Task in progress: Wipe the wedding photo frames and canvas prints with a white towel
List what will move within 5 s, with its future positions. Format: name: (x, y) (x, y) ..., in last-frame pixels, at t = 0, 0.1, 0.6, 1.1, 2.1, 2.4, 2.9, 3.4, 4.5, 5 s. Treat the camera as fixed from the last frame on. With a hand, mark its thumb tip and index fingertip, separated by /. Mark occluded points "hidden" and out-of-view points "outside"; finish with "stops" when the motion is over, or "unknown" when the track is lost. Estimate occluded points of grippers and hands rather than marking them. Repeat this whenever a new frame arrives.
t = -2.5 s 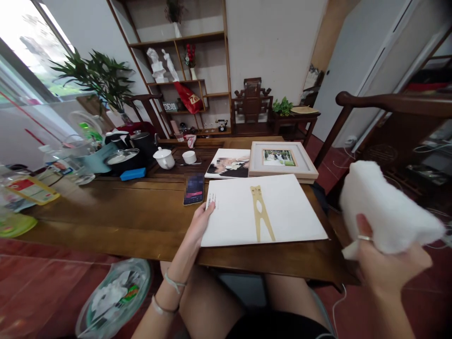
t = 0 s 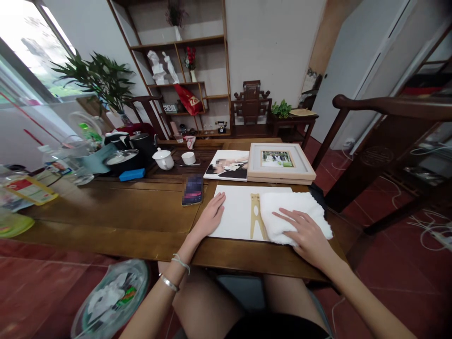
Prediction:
white towel: (294, 217) (297, 211) (294, 220) (285, 196) (299, 229) (285, 199) (299, 235) (285, 207) (271, 201) (273, 229)
right hand: (299, 237)/(282, 237) (303, 229)/(288, 230) (297, 246)/(278, 240) (276, 212)/(269, 207) (308, 251)/(286, 249) (285, 215)/(271, 209) (312, 270)/(291, 266) (288, 230)/(270, 222) (270, 221)/(254, 213) (271, 257)/(252, 247)

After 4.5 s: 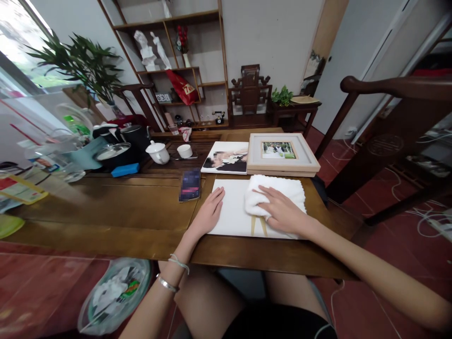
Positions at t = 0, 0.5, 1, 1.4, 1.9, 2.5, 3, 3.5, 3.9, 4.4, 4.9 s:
white towel: (274, 196) (276, 227) (248, 227) (247, 191) (253, 192) (262, 201) (254, 201) (283, 201) (308, 201) (280, 189) (286, 200)
right hand: (272, 217)/(255, 209) (274, 255)/(254, 246) (240, 257)/(231, 248) (238, 214)/(228, 204) (250, 206)/(235, 201) (261, 220)/(245, 212) (245, 204)/(235, 200) unknown

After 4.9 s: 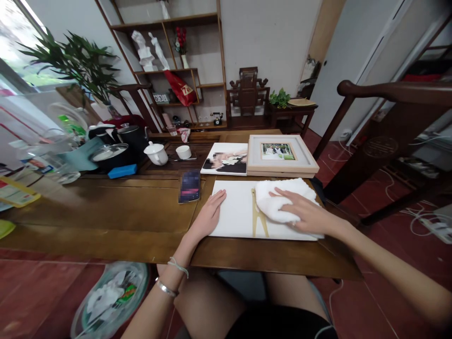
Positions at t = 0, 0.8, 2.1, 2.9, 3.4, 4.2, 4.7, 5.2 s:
white towel: (286, 201) (286, 188) (272, 213) (265, 197) (255, 214) (253, 189) (253, 212) (262, 226)
right hand: (294, 220)/(278, 215) (290, 204)/(271, 196) (278, 235)/(256, 227) (266, 221)/(247, 212) (245, 242)/(236, 228) (241, 210)/(233, 198) (246, 238)/(235, 226) (256, 257)/(244, 242)

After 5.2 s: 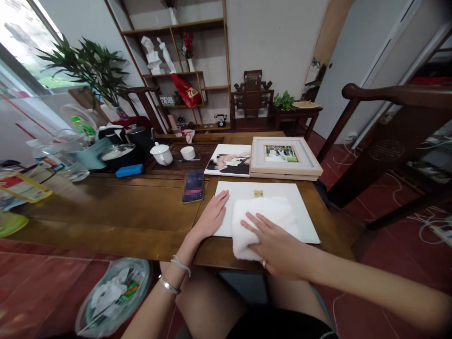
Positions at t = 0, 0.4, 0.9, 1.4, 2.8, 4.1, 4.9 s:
white towel: (265, 227) (260, 193) (257, 206) hidden (305, 228) (283, 215) (285, 235)
right hand: (258, 258)/(247, 243) (254, 215)/(243, 204) (249, 223)/(238, 214) unknown

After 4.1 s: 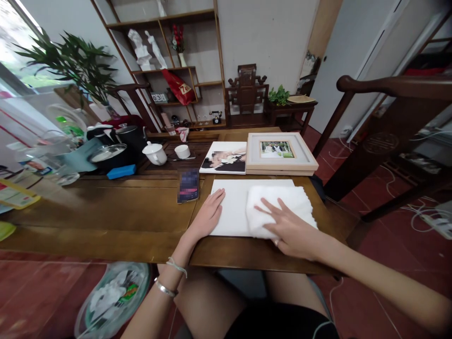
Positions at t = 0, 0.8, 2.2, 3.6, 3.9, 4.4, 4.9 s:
white towel: (279, 212) (281, 232) (266, 216) (251, 226) (260, 189) (263, 225) (258, 206)
right hand: (278, 238)/(262, 232) (276, 262)/(261, 253) (261, 242)/(247, 232) (242, 258)/(234, 247) (253, 208)/(244, 202) (256, 258)/(246, 248) (250, 229)/(239, 220)

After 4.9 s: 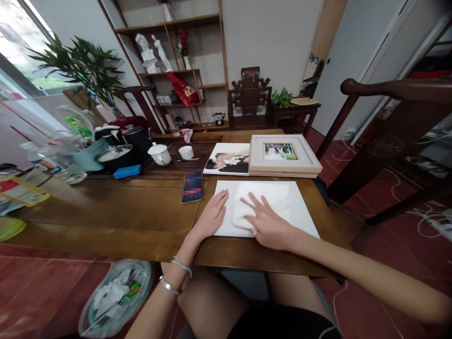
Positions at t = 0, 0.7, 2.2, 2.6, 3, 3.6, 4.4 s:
white towel: (262, 207) (256, 212) (268, 185) (306, 219) (289, 189) (289, 195) (289, 193)
right hand: (254, 230)/(243, 221) (248, 237)/(237, 227) (257, 182)/(248, 180) (307, 234)/(290, 233) (291, 209)/(274, 205) (293, 215)/(276, 211) (292, 208)/(274, 203)

